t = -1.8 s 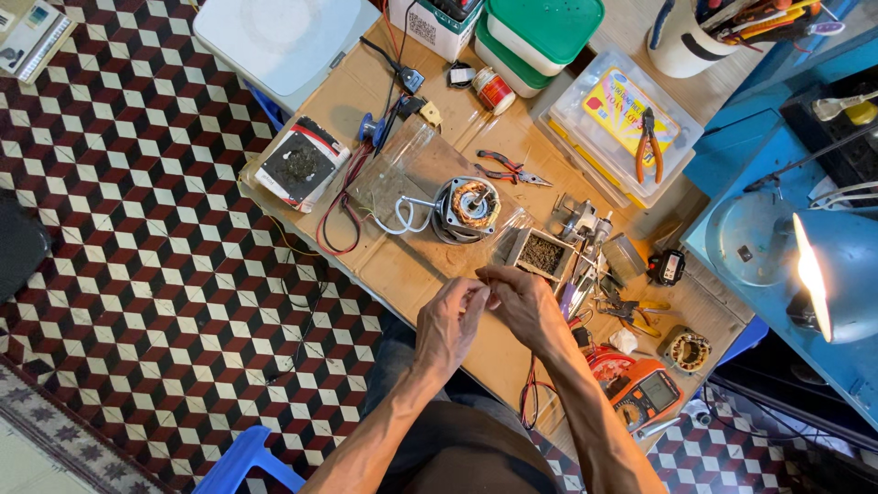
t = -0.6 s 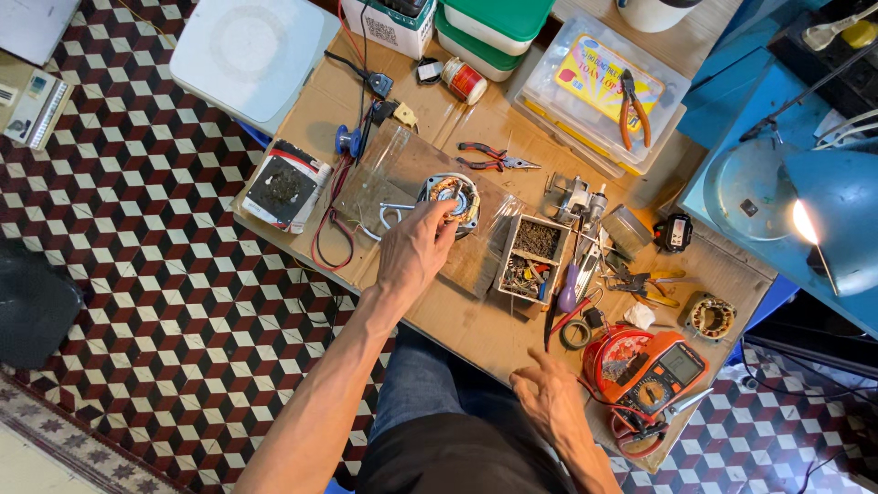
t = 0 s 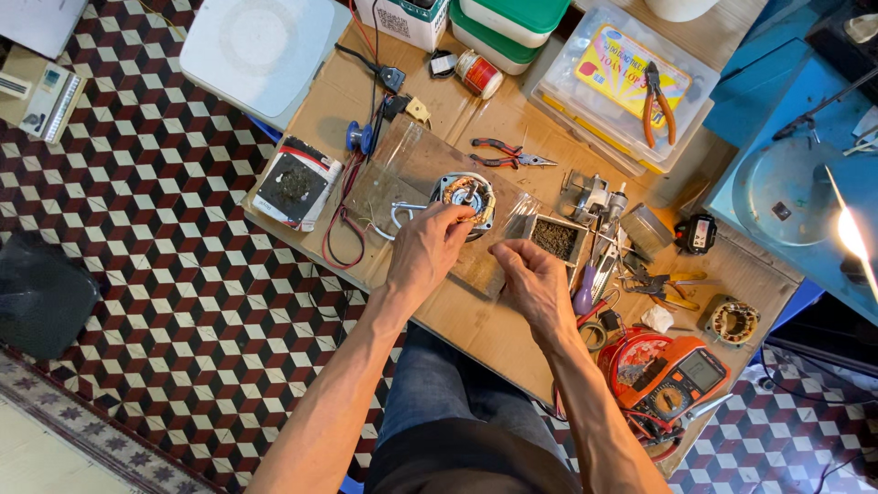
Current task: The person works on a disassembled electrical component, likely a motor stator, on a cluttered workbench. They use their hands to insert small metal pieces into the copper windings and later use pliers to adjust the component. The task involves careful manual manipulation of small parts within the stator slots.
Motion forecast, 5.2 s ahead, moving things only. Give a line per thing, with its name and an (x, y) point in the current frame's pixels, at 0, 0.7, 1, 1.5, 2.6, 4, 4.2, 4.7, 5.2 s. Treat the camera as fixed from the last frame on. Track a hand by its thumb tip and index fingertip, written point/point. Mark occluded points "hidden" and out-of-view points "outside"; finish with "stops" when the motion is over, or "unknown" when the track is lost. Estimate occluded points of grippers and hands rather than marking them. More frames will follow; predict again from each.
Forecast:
right hand: (499, 248)/(490, 253) (486, 250)/(478, 258) (508, 255)/(492, 258) (511, 237)/(494, 242) (499, 248)/(502, 248) (497, 256)/(486, 249) (496, 250)/(493, 247) (493, 239)/(496, 236) (491, 244)/(488, 234)

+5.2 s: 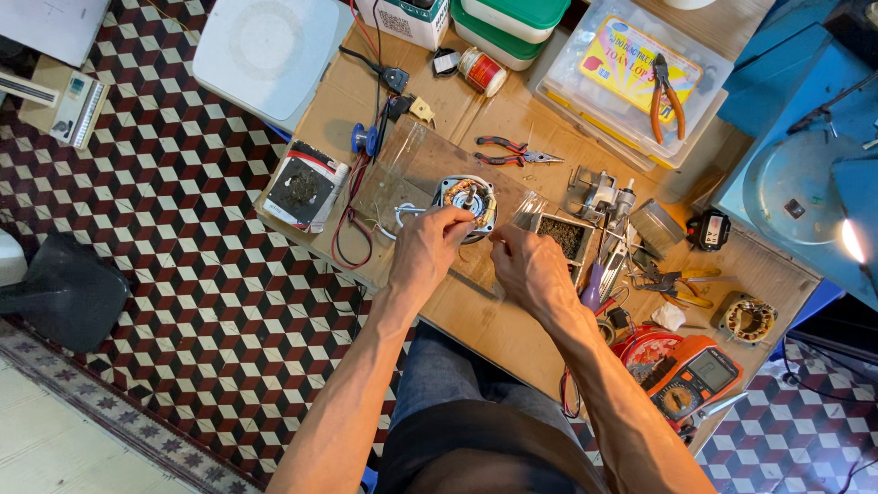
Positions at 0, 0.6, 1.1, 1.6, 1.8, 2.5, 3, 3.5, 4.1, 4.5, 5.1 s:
thin copper wire: (484, 231) (483, 233) (490, 248) (486, 242) (484, 239) (479, 230) (481, 234) (516, 300) (525, 323) (549, 313) (490, 308)
left hand: (469, 225)/(467, 217) (468, 227)/(467, 220) (470, 228)/(468, 222) (467, 227)/(464, 220) (468, 229)/(466, 223) (467, 229)/(466, 218) (469, 230)/(467, 216) (500, 302)/(500, 326) (451, 291)/(466, 288) (496, 326)/(477, 273) (475, 313)/(491, 278)
right hand: (496, 244)/(494, 234) (501, 240)/(492, 233) (509, 260)/(512, 286) (559, 262)/(570, 242) (482, 239)/(502, 222) (482, 236)/(497, 232) (488, 240)/(494, 245) (533, 306)/(523, 311) (549, 349)/(538, 352) (554, 330)/(551, 315) (491, 318)/(483, 324)

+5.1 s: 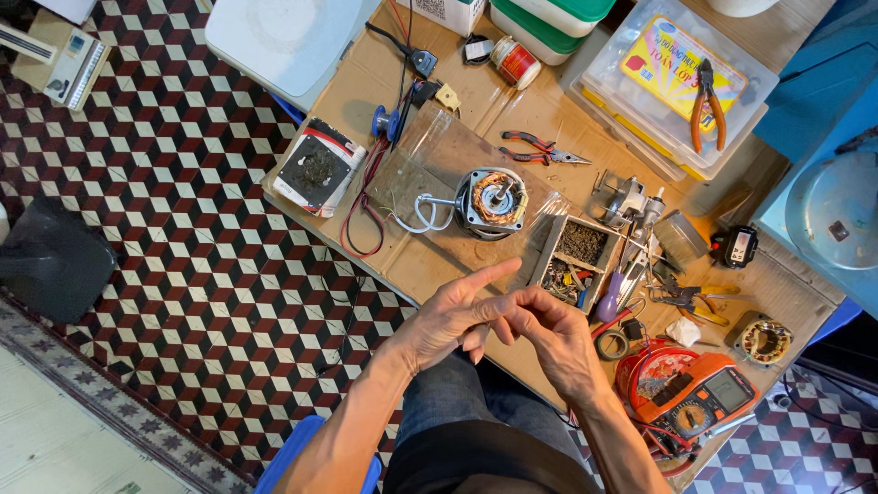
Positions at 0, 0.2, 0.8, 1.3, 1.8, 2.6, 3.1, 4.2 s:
thin copper wire: (513, 298) (514, 285) (507, 256) (514, 214) (517, 208) (515, 216) (513, 207) (514, 206)
left hand: (502, 302)/(514, 267) (504, 295)/(509, 271) (497, 257)/(500, 264) (495, 218)/(492, 215) (504, 203)/(499, 195) (505, 217)/(498, 207) (500, 203)/(493, 197) (507, 204)/(498, 197)
right hand: (513, 309)/(502, 314) (527, 285)/(519, 292) (525, 257)/(516, 264) (526, 220)/(543, 211) (520, 221)/(538, 208) (530, 223)/(528, 226) (520, 219)/(529, 213) (519, 214)/(525, 214)

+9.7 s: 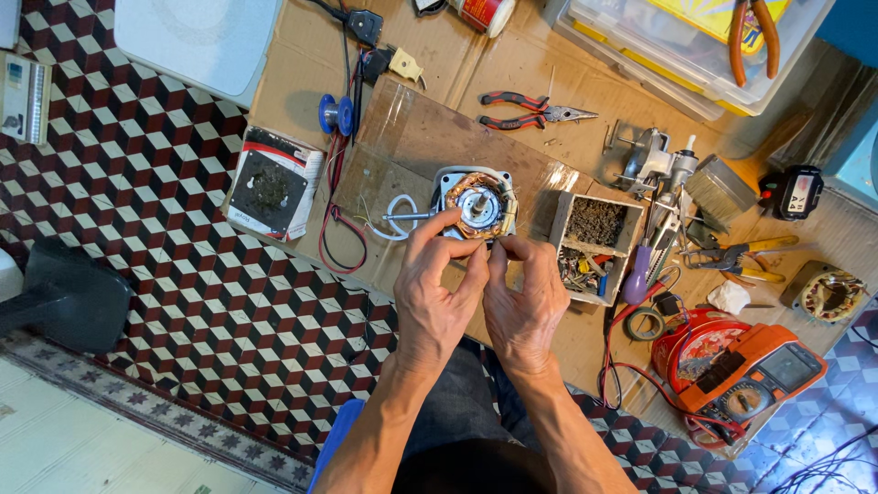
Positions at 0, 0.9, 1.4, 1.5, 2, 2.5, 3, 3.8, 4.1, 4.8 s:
thin copper wire: (490, 242) (493, 243) (493, 242) (493, 242) (491, 243) (492, 246) (485, 252) (495, 295) (491, 285) (497, 270)
left hand: (484, 254)/(472, 247) (486, 256)/(474, 246) (486, 256)/(474, 246) (485, 257)/(474, 247) (484, 258)/(471, 248) (475, 253)/(476, 251) (471, 263)/(479, 267) (481, 304)/(482, 317) (478, 306)/(477, 309) (472, 276)/(473, 276)
right hand: (499, 248)/(508, 244) (501, 250)/(508, 246) (500, 250)/(508, 246) (501, 249)/(507, 247) (497, 250)/(506, 249) (500, 258)/(508, 255) (502, 266)/(489, 255) (512, 298)/(500, 292) (507, 292)/(490, 287) (512, 288)/(502, 273)

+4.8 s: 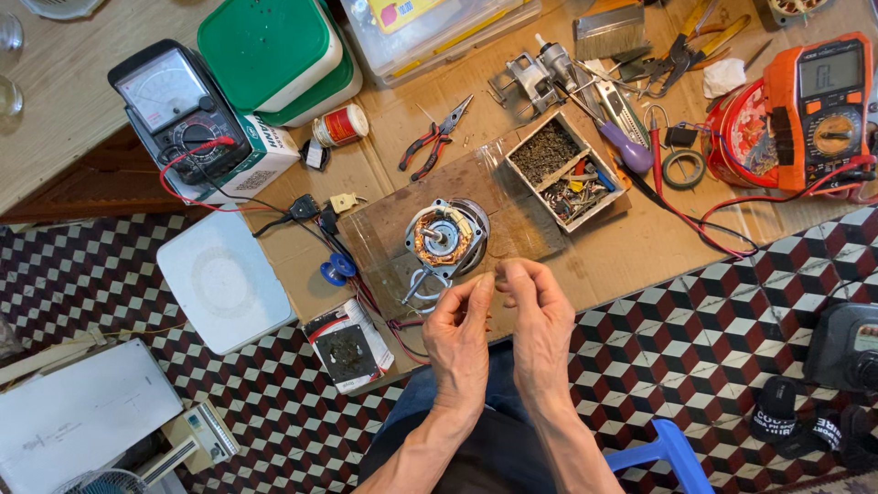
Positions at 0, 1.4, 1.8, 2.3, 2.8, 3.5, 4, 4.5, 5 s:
thin copper wire: (497, 268) (471, 252) stops
left hand: (484, 287)/(491, 286) (457, 259)/(450, 241) stops
right hand: (512, 270)/(501, 266) (483, 260)/(486, 257) (480, 259)/(482, 255) (477, 257)/(480, 254) (475, 259)/(479, 254) (479, 261)/(479, 258) (477, 259)/(477, 256) (479, 258)/(478, 255) (473, 263)/(478, 257)

